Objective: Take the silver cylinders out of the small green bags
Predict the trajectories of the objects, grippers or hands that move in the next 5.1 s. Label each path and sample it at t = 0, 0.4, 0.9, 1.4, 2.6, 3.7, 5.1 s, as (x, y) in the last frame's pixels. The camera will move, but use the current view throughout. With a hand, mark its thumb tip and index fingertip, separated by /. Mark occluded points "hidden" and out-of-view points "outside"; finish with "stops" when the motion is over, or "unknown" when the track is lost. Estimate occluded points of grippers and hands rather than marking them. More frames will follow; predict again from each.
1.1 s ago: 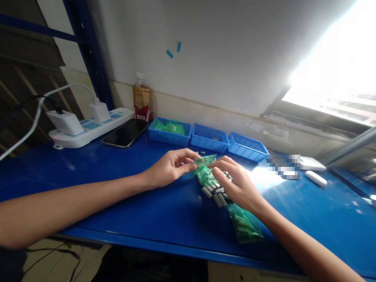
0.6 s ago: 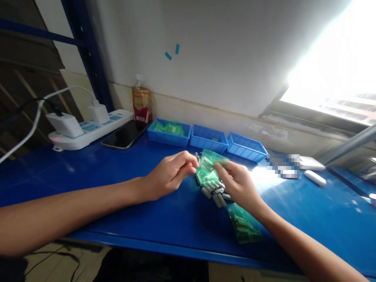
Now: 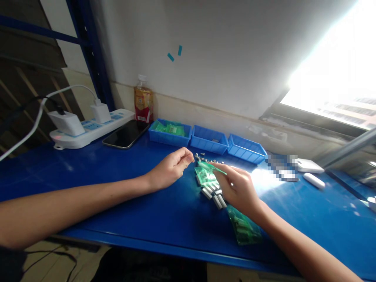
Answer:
small green plastic bag: (214, 168) (203, 167) (212, 165) (203, 170) (208, 170) (207, 168) (200, 186)
left hand: (196, 156)/(192, 165) (200, 165)/(193, 170) (197, 176)/(208, 172) (196, 160)/(197, 179) (195, 178)/(203, 181) (194, 179)/(207, 182) (201, 174)/(193, 186)
right hand: (216, 173)/(208, 168) (219, 176)/(204, 172) (220, 168)/(209, 174) (209, 176)/(201, 179) (212, 169)/(217, 187) (209, 174)/(209, 185) (201, 197)/(202, 189)

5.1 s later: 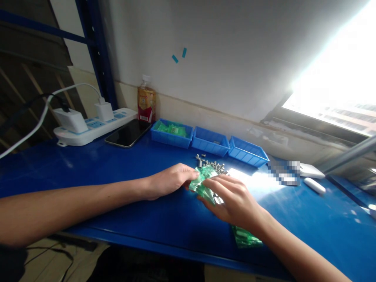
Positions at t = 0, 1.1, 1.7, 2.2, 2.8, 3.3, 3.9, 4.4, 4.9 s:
small green plastic bag: (201, 186) (203, 190) (181, 132) hidden hidden hidden hidden hidden hidden
left hand: (202, 175)/(194, 187) (208, 181)/(196, 192) (178, 127)/(176, 136) (183, 136)/(181, 136) (189, 173)/(193, 169) (190, 174)/(193, 170) (189, 173)/(193, 170) (189, 174)/(193, 170) (199, 181)/(205, 171)
right hand: (202, 198)/(203, 190) (203, 199)/(205, 197) (216, 190)/(214, 196) (215, 187)/(216, 195) (208, 187)/(207, 181) (216, 174)/(215, 175) (221, 169)/(220, 169) (214, 170)/(215, 174) (214, 172)/(214, 173)

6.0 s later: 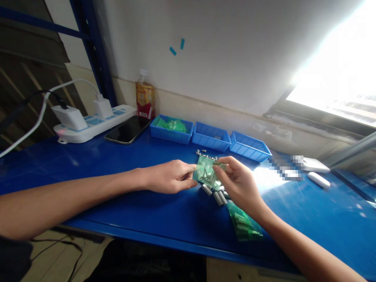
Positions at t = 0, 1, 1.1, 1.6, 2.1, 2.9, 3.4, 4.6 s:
small green plastic bag: (206, 171) (201, 170) (200, 171) (198, 173) (198, 172) (199, 176) stops
left hand: (198, 186)/(190, 186) (197, 179)/(204, 162) (197, 184)/(205, 164) (199, 187)/(206, 169) (195, 186)/(205, 172) (193, 186)/(208, 171) (193, 189)/(204, 175) (194, 189)/(201, 177)
right hand: (214, 167)/(214, 168) (218, 176)/(206, 171) (217, 176)/(206, 171) (214, 177)/(203, 172) (214, 178)/(202, 169) (208, 177)/(205, 162) stops

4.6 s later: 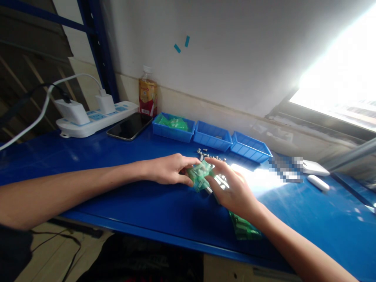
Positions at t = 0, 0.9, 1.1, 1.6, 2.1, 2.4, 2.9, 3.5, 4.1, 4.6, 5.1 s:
small green plastic bag: (200, 175) (200, 175) (200, 175) (200, 175) (200, 175) (200, 175) (200, 175) (200, 175) (200, 175) (203, 168) (205, 168)
left hand: (194, 187)/(202, 176) (195, 186)/(201, 176) (195, 186)/(201, 176) (195, 186)/(202, 175) (194, 186)/(203, 174) (195, 186)/(205, 174) (194, 190)/(204, 174) (194, 187)/(202, 177) (194, 185)/(204, 174) (194, 183)/(205, 170) (207, 160)/(199, 174)
right hand: (209, 177)/(205, 161) (210, 178)/(205, 160) (209, 177)/(205, 161) (210, 177)/(205, 160) (209, 178)/(204, 161) (210, 177)/(205, 160) (210, 178)/(205, 161) (209, 177)/(206, 160) (209, 178)/(206, 161) (214, 171)/(212, 156) (219, 177)/(212, 180)

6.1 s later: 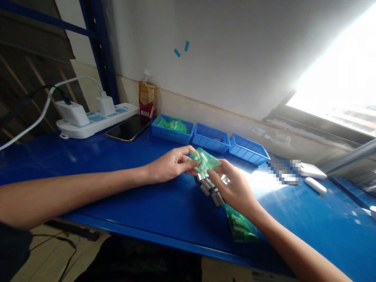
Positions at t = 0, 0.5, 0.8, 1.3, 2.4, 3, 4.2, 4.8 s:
small green plastic bag: (204, 161) (204, 171) (205, 167) (179, 118) hidden hidden hidden hidden
left hand: (202, 163)/(198, 161) (192, 168)/(187, 173) (187, 167)/(190, 171) (184, 126)/(180, 135) (199, 178)/(196, 177) (197, 183)/(202, 180) (195, 183)/(201, 183) (197, 183)/(197, 182)
right hand: (209, 172)/(210, 169) (212, 175)/(217, 185) (216, 173)/(219, 183) (211, 173)/(210, 168) (203, 183)/(201, 178) (206, 180)/(203, 178) (205, 180)/(205, 183) (204, 182)/(204, 178)

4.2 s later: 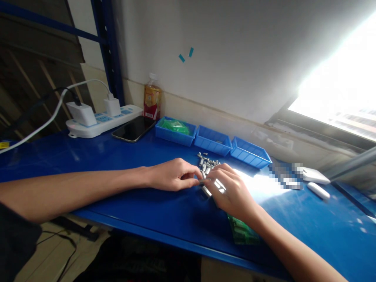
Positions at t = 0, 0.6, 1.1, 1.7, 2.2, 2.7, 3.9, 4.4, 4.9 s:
left hand: (197, 184)/(203, 184) (199, 184)/(199, 183) (199, 183)/(199, 184) (198, 183)/(200, 184) (199, 184)/(199, 184) (200, 182)/(204, 176) (200, 185)/(198, 180) (197, 186)/(197, 182) (196, 188)/(199, 184)
right hand: (207, 181)/(206, 184) (205, 183)/(205, 179) (208, 181)/(204, 180) (207, 183)/(204, 180) (208, 181)/(206, 187) (210, 182)/(206, 183) (206, 182)/(207, 192) stops

